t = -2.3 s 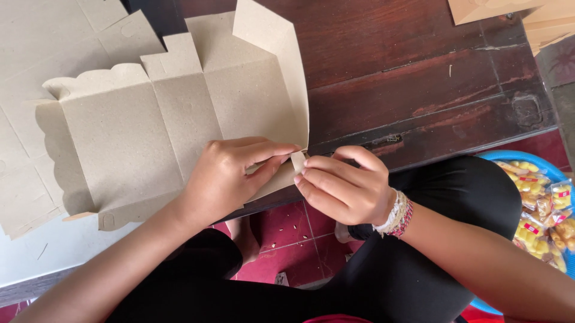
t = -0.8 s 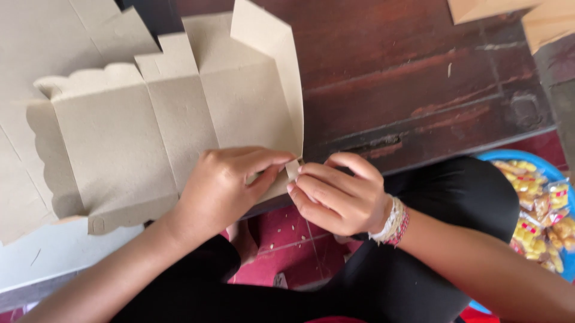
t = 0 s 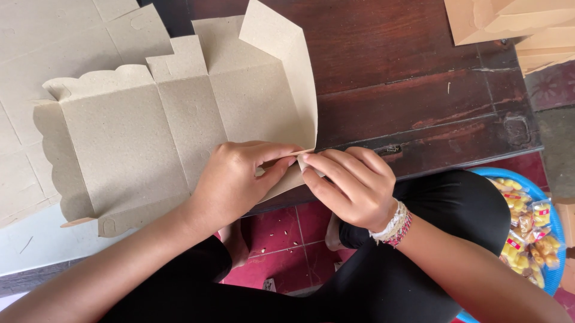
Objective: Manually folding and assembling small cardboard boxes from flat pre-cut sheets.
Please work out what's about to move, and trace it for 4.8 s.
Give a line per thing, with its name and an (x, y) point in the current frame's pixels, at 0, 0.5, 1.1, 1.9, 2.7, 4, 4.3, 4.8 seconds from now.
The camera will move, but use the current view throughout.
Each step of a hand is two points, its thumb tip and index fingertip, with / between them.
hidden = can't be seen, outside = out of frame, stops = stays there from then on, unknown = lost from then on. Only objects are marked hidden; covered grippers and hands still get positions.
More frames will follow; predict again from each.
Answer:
brown cardboard box blank with scalloped lid: (192, 127) (191, 129) (191, 127) (192, 125) (193, 131) (189, 131) (237, 122) (276, 105)
left hand: (290, 159)/(301, 150) (297, 163)/(306, 155) (294, 165)/(305, 149) (289, 159)/(307, 151) (293, 182)/(312, 160) (265, 181)/(280, 176) (246, 206)/(284, 209) (192, 148)/(207, 165)
right hand: (311, 162)/(310, 174) (311, 161)/(312, 169) (310, 170)/(315, 180) (317, 172)/(319, 173) (315, 153)/(317, 161) (332, 148)/(312, 142) (396, 115)/(360, 92) (390, 148)/(354, 135)

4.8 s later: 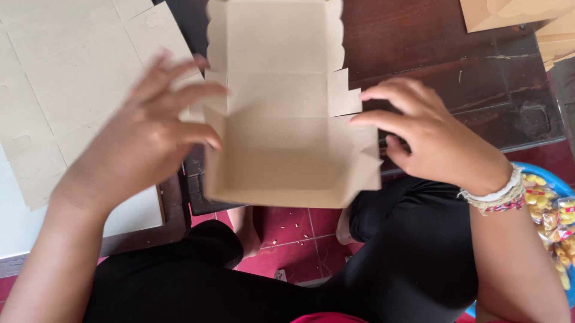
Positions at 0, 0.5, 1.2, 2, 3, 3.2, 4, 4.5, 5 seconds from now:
brown cardboard box blank with scalloped lid: (277, 95) (279, 93) (323, 119) (323, 119) (323, 118) (322, 110) stops
left hand: (198, 137)/(212, 152) (273, 198)/(283, 203) (261, 208)/(268, 194) (271, 182)/(286, 170) (268, 179)/(287, 169) (272, 183)/(291, 172) (275, 190)/(298, 178) (273, 187)/(299, 182) (274, 187)/(298, 186)
right hand: (392, 137)/(355, 125) (366, 154)/(357, 152) (342, 192)/(355, 194) (309, 205)/(304, 214) (313, 203)/(308, 210) (312, 190)/(310, 202) (302, 199)/(305, 208) (298, 199)/(298, 203) (295, 197)/(294, 202)

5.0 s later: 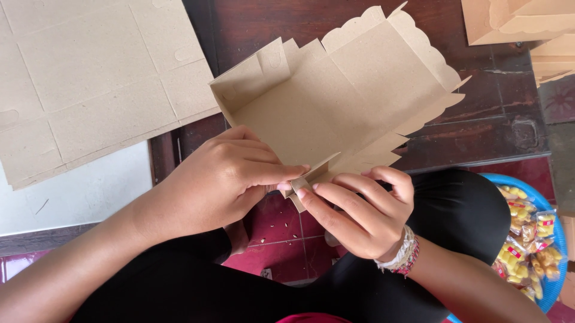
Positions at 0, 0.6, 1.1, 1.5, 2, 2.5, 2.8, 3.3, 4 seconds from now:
brown cardboard box blank with scalloped lid: (340, 106) (337, 103) (342, 101) (341, 101) (340, 100) (351, 107) (359, 113) (354, 94) (359, 88)
left hand: (280, 179)/(306, 179) (285, 182)/(302, 182) (284, 177)/(300, 186) (296, 186)/(307, 187) (314, 204)/(308, 188) (290, 180)/(309, 175) (281, 179)/(295, 180) (261, 136)/(275, 138) (265, 150)/(278, 160)
right hand: (304, 189)/(302, 194) (300, 179)/(302, 187) (316, 186)/(314, 198) (313, 185)/(308, 192) (311, 171)/(327, 161) (392, 210)/(387, 122) (392, 161)/(395, 160) (396, 135)/(391, 138) (390, 133)/(374, 138)

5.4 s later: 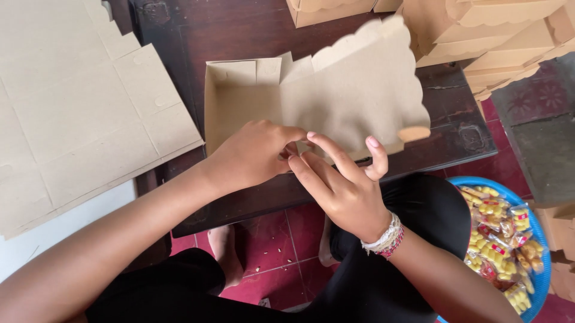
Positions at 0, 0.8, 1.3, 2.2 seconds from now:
brown cardboard box blank with scalloped lid: (296, 106) (281, 107) (273, 110) (263, 114)
left hand: (293, 161)/(307, 148) (270, 151)/(276, 155) (267, 140)/(272, 148) (279, 145)/(275, 156)
right hand: (308, 158)/(292, 163) (286, 171)/(277, 163) (294, 173)/(288, 173) (297, 166)/(300, 172)

